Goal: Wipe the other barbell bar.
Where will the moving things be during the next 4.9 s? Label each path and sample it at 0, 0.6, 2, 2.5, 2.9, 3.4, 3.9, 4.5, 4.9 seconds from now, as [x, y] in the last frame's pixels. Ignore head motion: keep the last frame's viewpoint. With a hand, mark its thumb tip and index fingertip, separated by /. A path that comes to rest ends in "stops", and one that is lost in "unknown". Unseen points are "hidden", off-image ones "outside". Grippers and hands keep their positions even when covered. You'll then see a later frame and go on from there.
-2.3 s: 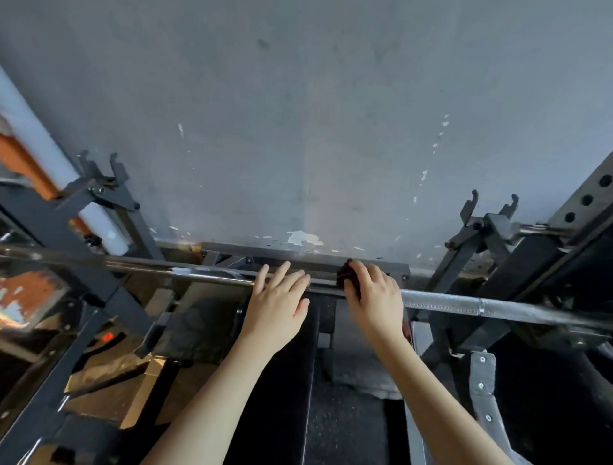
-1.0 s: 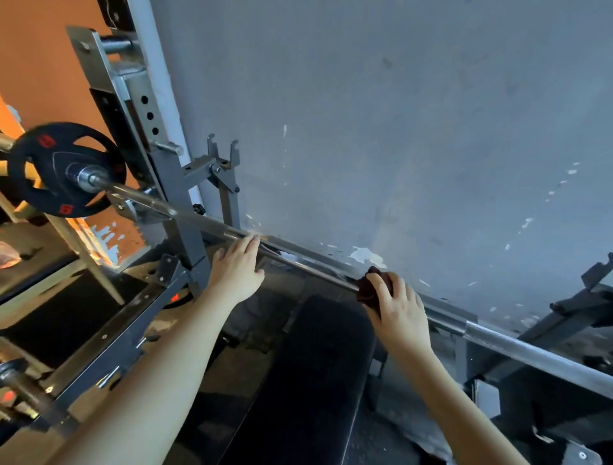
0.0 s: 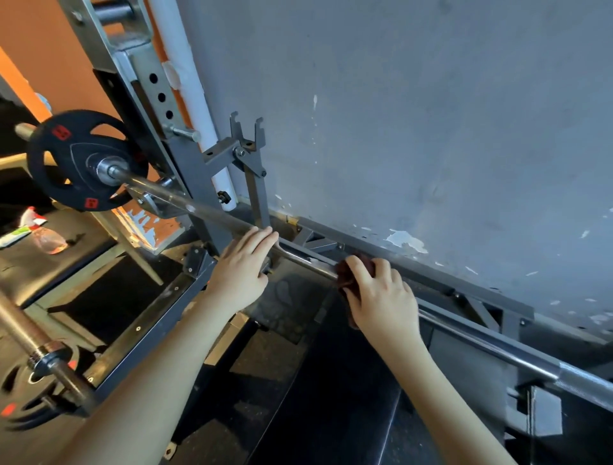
dark brown cloth: [352, 280] [368, 286] [327, 267] [348, 270] [329, 265] [368, 282] [450, 319] [477, 330] [483, 335]
steel barbell with black weight plate: [393, 298] [393, 293] [346, 277] [364, 284] stops
left hand: [262, 265]/[274, 224] [262, 266]/[274, 226] [246, 248]/[253, 234] [261, 240]/[259, 231] [254, 231]/[259, 232] [257, 233]/[258, 233] [301, 247]/[314, 243] stops
right hand: [348, 292]/[357, 262] [362, 300]/[376, 272] [323, 257]/[348, 250] [345, 261]/[368, 261] [328, 261]/[348, 257] [368, 276]/[387, 279] [427, 301]/[447, 306] [455, 312]/[475, 313] [466, 319]/[487, 320]

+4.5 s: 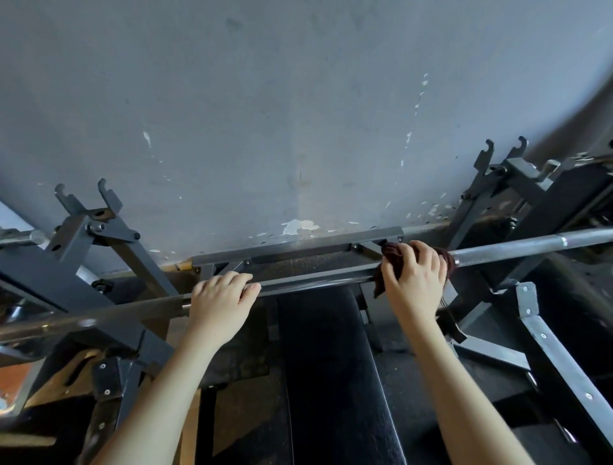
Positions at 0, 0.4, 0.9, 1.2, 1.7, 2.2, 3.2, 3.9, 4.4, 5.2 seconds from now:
dark brown cloth: [407, 263] [412, 264] [348, 275] [344, 267] [290, 285] [265, 290] [226, 300] [167, 312] [135, 314] [107, 316]
steel barbell with black weight plate: [321, 280] [322, 281] [322, 280] [318, 281] [314, 282] [318, 282] [301, 286] [274, 290] [250, 292] [250, 293]
left hand: [254, 282]/[250, 275] [255, 282]/[248, 276] [255, 282]/[249, 277] [255, 282]/[249, 281] [224, 284]/[213, 259] [185, 298]/[188, 288] [157, 288]/[160, 267] [38, 324]/[56, 299] [36, 321]/[29, 293] [30, 336]/[25, 321]
right hand: [390, 260]/[398, 253] [398, 260]/[407, 253] [341, 283]/[346, 263] [327, 271]/[339, 259] [274, 298]/[277, 271] [244, 314]/[250, 275] [192, 310]/[203, 275] [150, 321]/[139, 285] [105, 313]/[109, 280] [71, 287]/[107, 290]

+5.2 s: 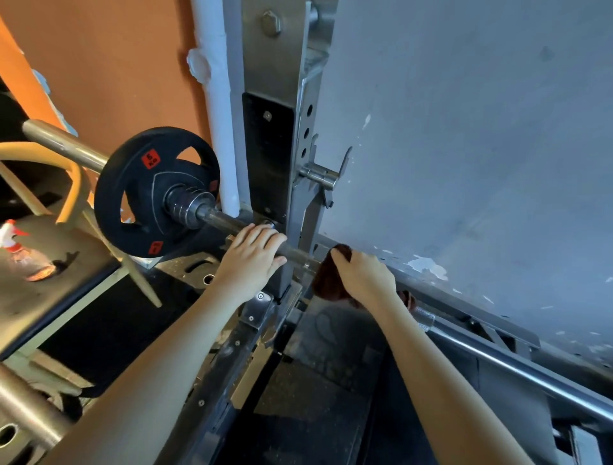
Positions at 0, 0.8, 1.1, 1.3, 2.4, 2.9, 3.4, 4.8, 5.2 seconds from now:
dark brown cloth: [340, 281] [341, 275] [367, 295] [349, 278] [355, 278] [351, 273] [333, 268] [358, 274] [352, 281]
steel barbell with black weight plate: [532, 372] [533, 375] [538, 380] [536, 377] [533, 374] [538, 367] [544, 372] [541, 378] [555, 383]
left hand: [280, 258]/[278, 241] [279, 258]/[278, 235] [279, 260]/[278, 238] [279, 259]/[277, 239] [307, 252]/[297, 250] [308, 249]/[299, 251] [305, 254]/[295, 254] stops
right hand: [335, 241]/[344, 256] [335, 249]/[353, 252] [362, 314]/[368, 280] [346, 256]/[362, 249] [341, 254]/[362, 264] [340, 239]/[351, 257] [319, 250]/[336, 246] [348, 260]/[364, 261] [337, 284]/[355, 269]

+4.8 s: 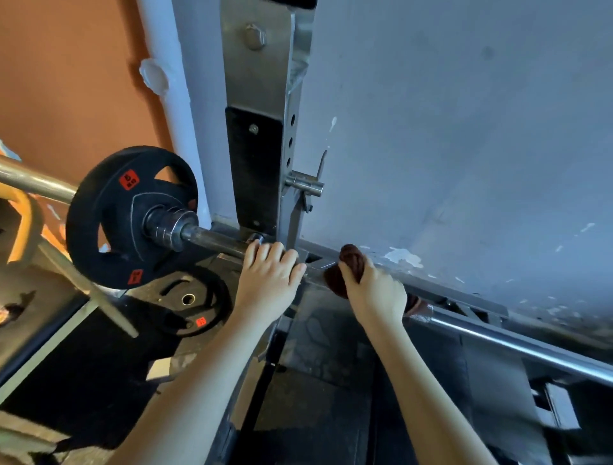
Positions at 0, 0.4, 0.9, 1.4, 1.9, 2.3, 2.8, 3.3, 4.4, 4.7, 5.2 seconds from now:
dark brown cloth: [354, 276] [349, 284] [362, 286] [341, 266] [333, 291] [328, 287] [350, 275] [359, 271] [344, 276] [354, 275] [372, 277]
steel barbell with black weight plate: [536, 351] [549, 354] [551, 352] [560, 354] [551, 350] [552, 348] [544, 343] [553, 338] [553, 330] [557, 330] [548, 326]
left hand: [298, 263]/[288, 264] [300, 262]/[288, 265] [301, 259]/[288, 266] [303, 254]/[291, 258] [302, 255]/[289, 261] [300, 256]/[287, 261] [304, 252]/[289, 261] [308, 246]/[296, 257] [319, 238]/[304, 253] [322, 235]/[306, 249] [319, 238]/[304, 253]
right hand: [343, 265]/[358, 263] [335, 289]/[350, 272] [336, 316]/[347, 283] [348, 281]/[326, 251] [306, 273]/[319, 268] [332, 251]/[336, 267] [332, 265]/[342, 277] [333, 262]/[342, 272] [348, 231]/[348, 249] [338, 260]/[347, 267] [359, 280]/[364, 269]

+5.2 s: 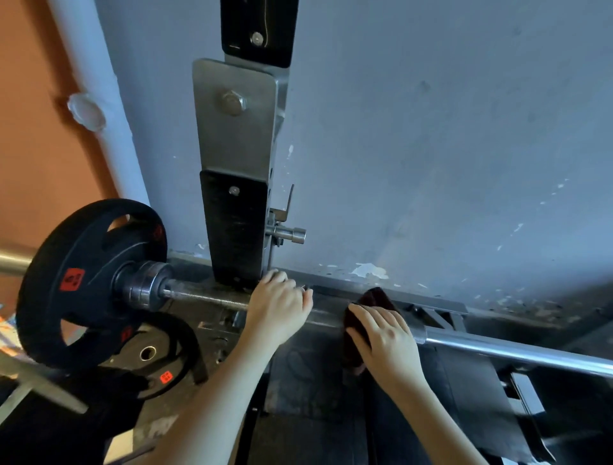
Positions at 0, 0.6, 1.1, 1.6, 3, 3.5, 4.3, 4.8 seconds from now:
dark brown cloth: [366, 321] [388, 346] [385, 332] [368, 345] [346, 348] [325, 344] [326, 345] [360, 298]
steel barbell with black weight plate: [541, 355] [561, 369] [578, 379] [557, 376] [535, 361] [528, 359] [535, 367] [546, 371]
left hand: [306, 286]/[289, 302] [302, 293]/[286, 311] [309, 302]/[299, 300] [309, 316]/[298, 312] [302, 301]/[289, 303] [303, 297]/[293, 301] [300, 308]/[294, 312] [304, 310]/[297, 305]
right hand: [355, 327]/[356, 312] [401, 320]/[402, 321] [403, 285]/[409, 289] [366, 347]/[366, 333] [344, 343]/[352, 318] [320, 294]/[324, 304] [322, 307]/[329, 308] [366, 255]/[375, 241]

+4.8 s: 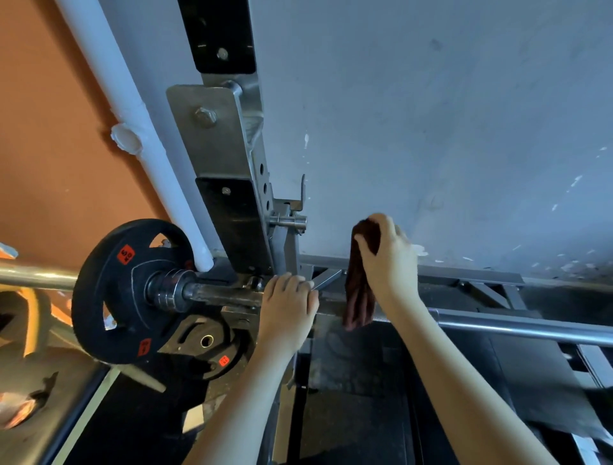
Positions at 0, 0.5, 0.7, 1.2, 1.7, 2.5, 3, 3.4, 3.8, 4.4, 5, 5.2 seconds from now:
dark brown cloth: [361, 273] [348, 305] [335, 301] [339, 303] [347, 305] [340, 295] [332, 297] [335, 307] [325, 306] [345, 296] [340, 288] [331, 298]
steel barbell with black weight plate: [560, 331] [559, 329] [555, 328] [563, 328] [565, 329] [568, 330] [557, 328] [553, 328] [556, 327] [552, 324] [542, 322] [538, 322]
left hand: [311, 289]/[310, 286] [313, 287]/[312, 286] [312, 288]/[309, 293] [311, 287]/[306, 301] [312, 284]/[308, 301] [299, 288]/[301, 281] [301, 289]/[300, 284] [301, 288]/[297, 285] [301, 288]/[299, 287] [298, 283]/[300, 278] [299, 284]/[300, 282] [300, 285]/[299, 285]
right hand: [363, 233]/[371, 218] [326, 309]/[332, 298] [318, 307]/[329, 287] [336, 279]/[340, 293] [343, 296]/[344, 298] [340, 268]/[341, 280] [331, 269]/[333, 281] [329, 263]/[334, 281] [327, 261]/[327, 280] [337, 295]/[345, 302] [338, 259]/[346, 271] [329, 272]/[338, 289]

